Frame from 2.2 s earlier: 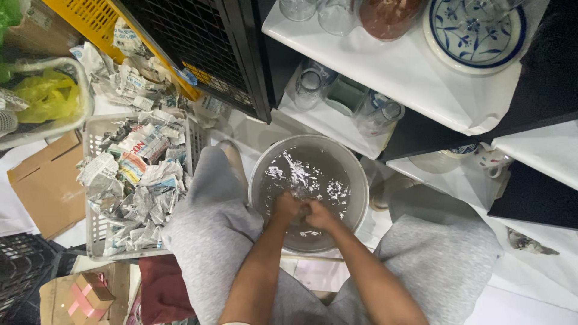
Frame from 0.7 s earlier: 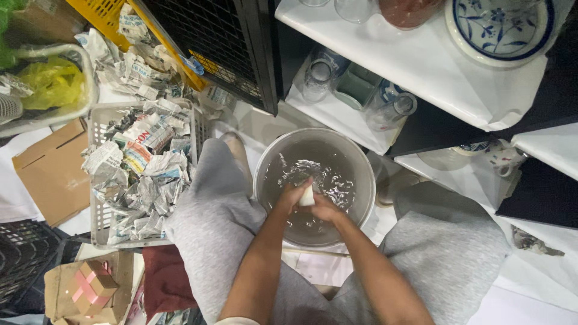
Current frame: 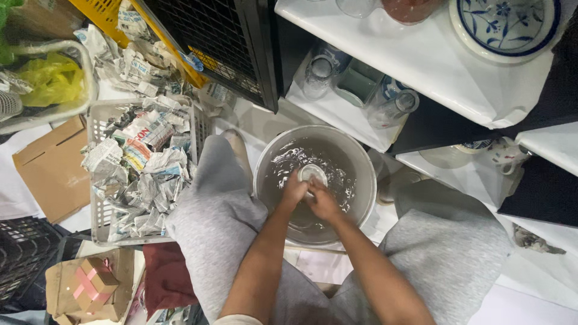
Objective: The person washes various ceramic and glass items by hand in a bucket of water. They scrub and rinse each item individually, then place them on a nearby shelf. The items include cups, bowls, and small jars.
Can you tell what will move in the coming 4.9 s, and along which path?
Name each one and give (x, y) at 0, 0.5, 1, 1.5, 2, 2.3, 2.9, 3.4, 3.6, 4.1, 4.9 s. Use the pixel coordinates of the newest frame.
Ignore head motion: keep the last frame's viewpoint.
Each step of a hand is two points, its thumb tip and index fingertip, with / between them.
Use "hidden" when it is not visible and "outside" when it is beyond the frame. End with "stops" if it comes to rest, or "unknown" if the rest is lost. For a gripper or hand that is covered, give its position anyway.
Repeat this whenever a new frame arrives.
pale green ceramic bowl: (312, 177) (309, 185) (311, 190) (313, 194) (322, 174) (326, 169) (352, 209) (316, 206) (327, 184) (354, 175) (354, 184)
left hand: (307, 180)/(298, 169) (307, 170)/(309, 170) (306, 171)/(307, 183) (312, 182)/(312, 182) (308, 161)/(315, 156) (307, 151)/(323, 149) (320, 212)/(338, 158) (308, 187)/(312, 191) (314, 171)/(316, 170) (324, 179)/(326, 153) (332, 197)/(323, 162)
right hand: (305, 199)/(304, 182) (312, 176)/(311, 181) (322, 174)/(316, 183) (321, 173)/(318, 183) (325, 168)/(329, 163) (316, 195)/(342, 150) (323, 235)/(374, 183) (312, 224)/(324, 181) (316, 210)/(335, 166) (334, 207)/(378, 156) (337, 215)/(384, 167)

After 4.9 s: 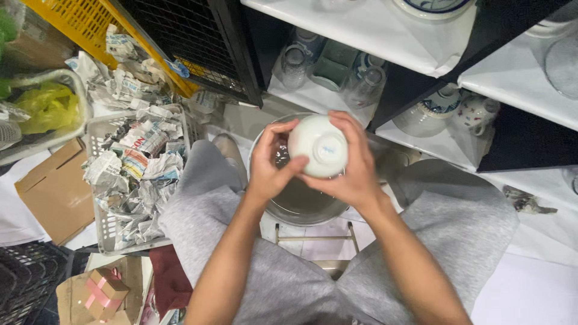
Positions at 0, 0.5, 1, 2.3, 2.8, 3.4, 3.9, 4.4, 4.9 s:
pale green ceramic bowl: (318, 146) (330, 163) outside outside outside outside outside hidden hidden
clear drinking glass: (571, 179) (571, 179) (571, 179) (571, 179) (572, 172) outside (320, 155) (293, 168) (296, 179)
left hand: (301, 160)/(292, 133) (292, 143)/(306, 153) (326, 163)/(324, 158) (318, 169)/(313, 163) (339, 160)/(331, 157) (369, 155)/(358, 156) (307, 143)/(325, 152) (286, 156)/(286, 164) (291, 172)/(293, 171)
right hand: (307, 174)/(336, 124) (322, 186)/(341, 143) outside outside (562, 175)/(565, 177) outside (327, 162)/(333, 162) (292, 163)/(298, 172) (295, 177)/(294, 181)

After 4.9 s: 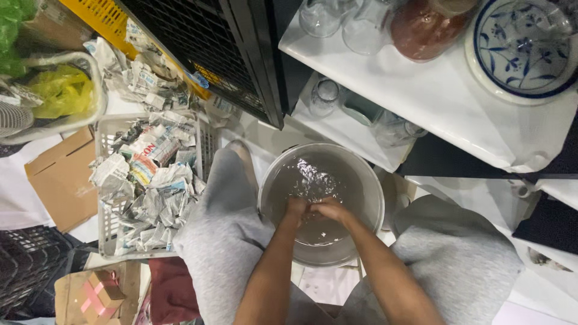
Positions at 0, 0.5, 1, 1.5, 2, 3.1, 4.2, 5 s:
clear drinking glass: (310, 206) (314, 197) (318, 205) (321, 204) (329, 201) (326, 204) (314, 204) (313, 203)
left hand: (306, 198)/(308, 196) (308, 185)/(312, 203) (325, 205)/(310, 193) (317, 192)/(316, 204) (331, 196)/(334, 191) (330, 207)/(331, 205) (304, 185)/(310, 189) (306, 189)/(310, 199)
right hand: (311, 207)/(308, 209) (318, 185)/(318, 197) (320, 188)/(327, 194) (329, 188)/(332, 196) (338, 179)/(329, 184) (330, 190)/(324, 198) (314, 189)/(310, 192) (311, 192)/(318, 199)

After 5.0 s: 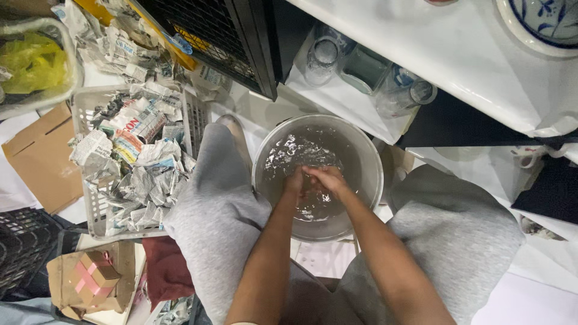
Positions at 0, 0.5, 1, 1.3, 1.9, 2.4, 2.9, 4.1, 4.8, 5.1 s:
clear drinking glass: (309, 181) (312, 167) (320, 163) (319, 157) (321, 166) (331, 182) (345, 173) outside outside outside
left hand: (301, 167)/(305, 177) (311, 173)/(305, 161) (322, 176)/(308, 158) (326, 174)/(309, 156) (336, 186)/(318, 152) (339, 204)/(332, 164) (330, 214)/(316, 171) (335, 204)/(326, 169) (345, 212)/(334, 179) (371, 199)/(366, 176)
right hand: (306, 169)/(314, 176) (319, 163)/(315, 165) (311, 165)/(324, 149) (316, 161)/(330, 144) (343, 157)/(329, 157) (330, 202)/(337, 165) (339, 188)/(363, 161) outside outside outside

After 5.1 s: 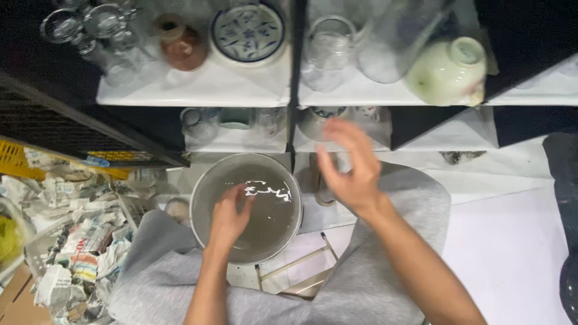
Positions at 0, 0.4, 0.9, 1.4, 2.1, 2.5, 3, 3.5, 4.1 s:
small white bowl with colorful motifs: hidden hidden hidden hidden (471, 135) (494, 166) (292, 179) (238, 204) (256, 213)
left hand: (252, 196)/(244, 183) (309, 178)/(310, 164) (415, 144)/(420, 134) (388, 134)/(392, 124) (345, 165)/(348, 157) (271, 216)/(275, 203) (256, 216)/(249, 204) (220, 203)/(232, 201) (258, 220)/(250, 218)
right hand: (320, 146)/(330, 129) (446, 163)/(452, 156) (424, 125)/(441, 104) (415, 125)/(423, 108) (443, 134)/(487, 117) (551, 177)/(482, 145) (334, 162)/(267, 164) (242, 192)/(235, 195) (254, 202)/(259, 200)

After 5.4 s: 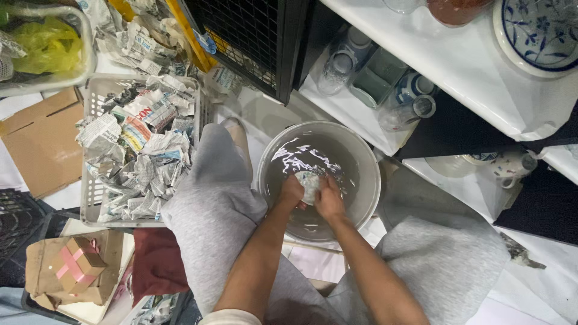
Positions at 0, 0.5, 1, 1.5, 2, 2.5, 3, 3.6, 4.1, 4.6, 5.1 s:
left hand: (300, 188)/(300, 185) (304, 170)/(300, 180) (305, 166)/(304, 170) (303, 164)/(304, 167) (311, 164)/(294, 164) (304, 176)/(303, 178) (316, 182)/(319, 177) (305, 171)/(307, 178) (317, 174)/(307, 184) (303, 184)/(297, 182) (304, 174)/(297, 181)
right hand: (318, 192)/(320, 179) (305, 200)/(303, 194) (314, 177)/(309, 182) (308, 185)/(308, 177) (320, 172)/(312, 174) (327, 179)/(328, 182) (328, 172)/(315, 182) (319, 174)/(316, 176) (304, 195)/(302, 194) (305, 203)/(308, 179) (315, 203)/(308, 196)

